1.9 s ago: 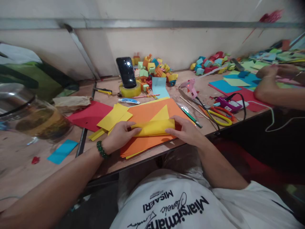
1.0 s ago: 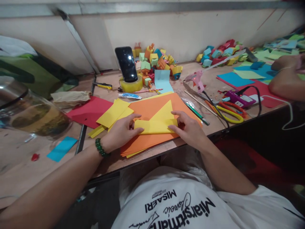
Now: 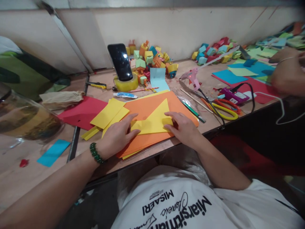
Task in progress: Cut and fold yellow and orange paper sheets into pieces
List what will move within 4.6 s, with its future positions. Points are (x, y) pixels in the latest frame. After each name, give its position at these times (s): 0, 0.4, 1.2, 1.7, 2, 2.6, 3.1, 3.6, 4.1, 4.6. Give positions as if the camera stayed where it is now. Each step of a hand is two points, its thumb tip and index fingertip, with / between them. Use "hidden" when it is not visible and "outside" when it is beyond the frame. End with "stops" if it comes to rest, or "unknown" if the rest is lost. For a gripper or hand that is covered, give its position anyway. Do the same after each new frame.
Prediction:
left hand: (138, 129)/(137, 115) (133, 129)/(138, 119) (136, 127)/(138, 113) (134, 129)/(141, 127) (130, 129)/(141, 129) (125, 133)/(136, 139) (127, 136)/(140, 135) (131, 137)/(145, 137) (132, 137)/(142, 138) (132, 139)/(134, 146)
right hand: (166, 125)/(163, 116) (167, 125)/(163, 116) (166, 125)/(163, 116) (166, 125)/(161, 117) (166, 125)/(163, 115) (166, 125)/(163, 116) (167, 125)/(162, 116) (169, 124)/(158, 120) (153, 135)/(147, 137) (174, 134)/(168, 139)

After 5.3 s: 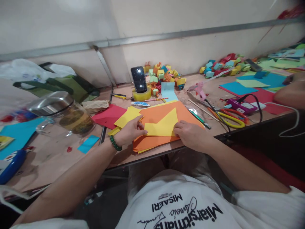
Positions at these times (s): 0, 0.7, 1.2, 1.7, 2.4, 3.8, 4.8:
pointed yellow paper sheet: (165, 125) (166, 127) (167, 127) (167, 126) (167, 126) (177, 113) (178, 116)
green utility knife: (200, 120) (200, 120) (200, 120) (200, 120) (200, 120) (195, 115) (208, 120)
left hand: (148, 132)/(147, 118) (148, 138)/(149, 131) (151, 134)/(151, 125) (146, 135)/(148, 121) (138, 142)/(146, 146) (169, 125)/(164, 122) (171, 123)/(175, 117)
right hand: (179, 133)/(177, 139) (166, 143)/(158, 140) (166, 142)/(158, 140) (166, 143)/(158, 140) (168, 142)/(158, 140) (192, 116)/(193, 113) (202, 124)/(197, 120)

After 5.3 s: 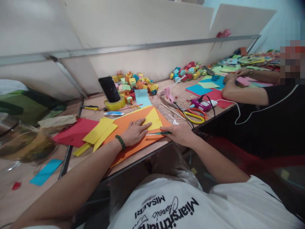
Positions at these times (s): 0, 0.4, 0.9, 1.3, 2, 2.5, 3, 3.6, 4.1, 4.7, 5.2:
green utility knife: (161, 134) (176, 122) (172, 123) (172, 128) (171, 129) (168, 130) (164, 131) (159, 133) (156, 132) (153, 134) (148, 135)
left hand: (147, 129)/(151, 124) (148, 130)/(153, 121) (149, 130)/(154, 119) (150, 130)/(155, 123) (153, 135)/(156, 126) (154, 135)/(156, 125) (156, 137)/(156, 123) (157, 140)/(155, 121) (140, 125)/(144, 119) unknown
right hand: (164, 134)/(162, 129) (181, 126)/(178, 123) (176, 124)/(174, 123) (174, 128)/(170, 127) (177, 129)/(173, 128) (174, 129)/(170, 130) (171, 131)/(167, 131) (164, 133)/(160, 132) (162, 133)/(158, 132) (161, 134)/(156, 134) (154, 135)/(151, 135)

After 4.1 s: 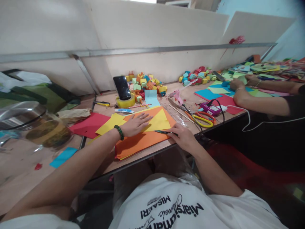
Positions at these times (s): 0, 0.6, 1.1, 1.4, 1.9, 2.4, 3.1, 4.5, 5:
pointed yellow paper sheet: (159, 122) (158, 123) (156, 124) (155, 124) (160, 123) (161, 124) (160, 124) (157, 128) (143, 125)
green utility knife: (163, 132) (160, 133) (155, 134) (155, 134) (157, 134) (156, 138) (175, 124) (183, 121) (183, 121)
right hand: (170, 133)/(165, 132) (169, 134)/(164, 133) (162, 134)/(158, 134) (165, 134)/(161, 134) (165, 135)/(160, 135) (163, 137)/(157, 136) (179, 126)/(174, 125) (159, 135)/(160, 120) (159, 135)/(160, 122)

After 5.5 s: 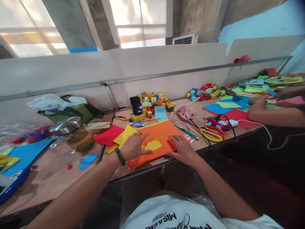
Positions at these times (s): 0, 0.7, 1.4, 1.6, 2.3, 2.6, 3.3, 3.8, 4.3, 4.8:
small yellow paper rectangle: (153, 146) (154, 151) (114, 141) stops
orange paper sheet: (159, 135) (159, 135) (157, 137) (160, 140) (161, 142) (165, 143) (167, 138) (163, 135) (155, 135) (159, 134)
right hand: (165, 152)/(167, 138) (175, 147)/(172, 145) (177, 151)/(177, 155) (189, 173)/(182, 159) (196, 159)/(194, 160) (180, 139)/(181, 139) (181, 134)/(185, 126) (181, 128)/(182, 126) (173, 126)/(179, 129) (176, 126)/(180, 130)

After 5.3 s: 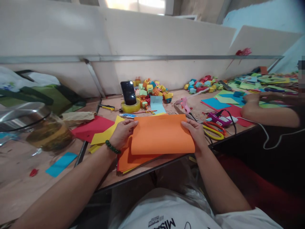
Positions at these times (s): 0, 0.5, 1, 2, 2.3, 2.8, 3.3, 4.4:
orange paper sheet: (162, 134) (161, 134) (162, 134) (159, 134) (161, 134) (159, 132) (155, 132) (159, 131)
left hand: (142, 122)/(135, 124) (142, 122)/(134, 124) (140, 122)/(135, 122) (138, 123)/(133, 121) (137, 123)/(134, 121) (136, 121)/(131, 118) (133, 129)/(133, 114) (156, 135)/(155, 128)
right hand: (181, 123)/(182, 124) (183, 121)/(185, 124) (184, 122)/(186, 125) (182, 121)/(185, 125) (183, 122)/(185, 125) (178, 120)/(181, 123) (168, 124)/(173, 126) (167, 125)/(167, 122)

